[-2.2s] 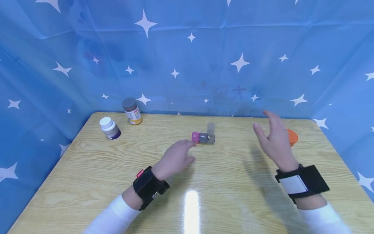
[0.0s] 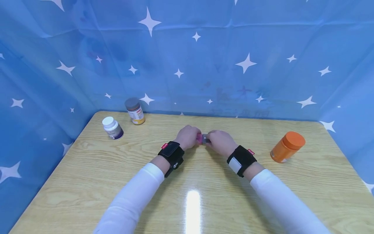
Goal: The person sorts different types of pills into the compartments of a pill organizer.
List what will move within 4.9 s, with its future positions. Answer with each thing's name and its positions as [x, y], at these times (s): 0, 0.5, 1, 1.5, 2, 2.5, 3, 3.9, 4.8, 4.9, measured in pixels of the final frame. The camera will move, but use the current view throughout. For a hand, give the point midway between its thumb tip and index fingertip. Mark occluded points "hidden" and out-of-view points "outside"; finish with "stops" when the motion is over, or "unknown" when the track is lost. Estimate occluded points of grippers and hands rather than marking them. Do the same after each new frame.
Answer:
white and purple pill bottle: [114, 129] [114, 129] [114, 129] [114, 129] [114, 129] [114, 129] [114, 129] [114, 129] [131, 125] [149, 129]
white bottle cap: [108, 121] [108, 121] [108, 121] [108, 121] [108, 121] [108, 121] [108, 121] [108, 121] [124, 117] [142, 119]
left hand: [199, 140] [199, 139] [200, 139] [199, 138] [200, 139] [200, 139] [200, 140] [103, 116] [134, 121] [151, 126]
right hand: [205, 141] [205, 142] [204, 140] [206, 139] [208, 126] [209, 129] [216, 126] [232, 149] stops

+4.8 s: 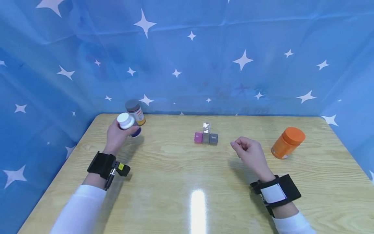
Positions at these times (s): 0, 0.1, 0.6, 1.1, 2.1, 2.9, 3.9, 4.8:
white and purple pill bottle: [131, 126] [148, 129] [202, 169] [205, 174] [207, 176] [208, 176] stops
white bottle cap: [124, 118] [142, 120] [202, 161] [204, 166] [207, 168] [209, 168] [210, 169] [212, 174]
left hand: [134, 122] [150, 127] [206, 169] [208, 174] [201, 170] [211, 167] stops
right hand: [232, 146] [231, 146] [228, 148] [217, 151] [201, 173] stops

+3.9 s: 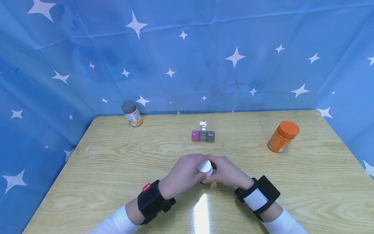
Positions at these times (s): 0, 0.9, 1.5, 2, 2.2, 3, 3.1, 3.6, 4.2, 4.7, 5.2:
white bottle cap: [205, 166] [207, 170] [207, 165] [167, 150] [153, 154] [145, 162] stops
left hand: [208, 166] [208, 166] [208, 164] [169, 153] [155, 155] [148, 162] [148, 162] [164, 145] [197, 134] [196, 139] [196, 140]

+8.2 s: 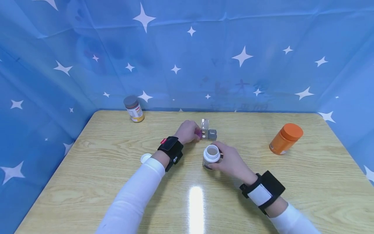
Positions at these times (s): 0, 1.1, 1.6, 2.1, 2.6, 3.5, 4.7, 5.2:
white and purple pill bottle: [211, 158] [175, 159] [175, 159] [175, 159] [174, 160] [209, 166] stops
white bottle cap: [146, 158] [146, 158] [146, 158] [146, 158] [146, 158] [146, 158] [156, 153] [197, 158]
left hand: [199, 138] [196, 130] [162, 120] [145, 134] [145, 136] [155, 139] [157, 154] [195, 162]
right hand: [208, 155] [210, 167] [211, 163] [181, 156] [172, 160] [204, 165] stops

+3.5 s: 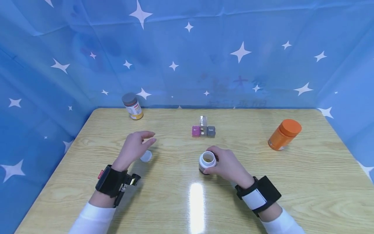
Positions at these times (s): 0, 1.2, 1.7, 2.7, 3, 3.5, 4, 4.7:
white bottle cap: [146, 156] [155, 151] [195, 155] [211, 156] stops
left hand: [154, 137] [156, 152] [194, 159] [211, 160] [211, 159] [212, 157] [210, 159] [209, 155]

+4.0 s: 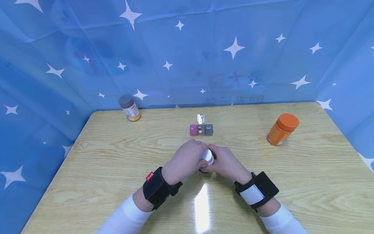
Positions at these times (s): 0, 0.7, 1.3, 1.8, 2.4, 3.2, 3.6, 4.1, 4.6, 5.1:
white and purple pill bottle: [206, 162] [207, 162] [206, 163] [206, 162] [276, 146] [282, 153] stops
white bottle cap: [207, 155] [208, 155] [207, 156] [205, 155] [282, 140] [289, 145] stops
left hand: [206, 158] [205, 154] [205, 154] [198, 149] [184, 145] [182, 134] [193, 133] stops
right hand: [201, 159] [202, 160] [201, 159] [202, 161] [271, 145] unknown

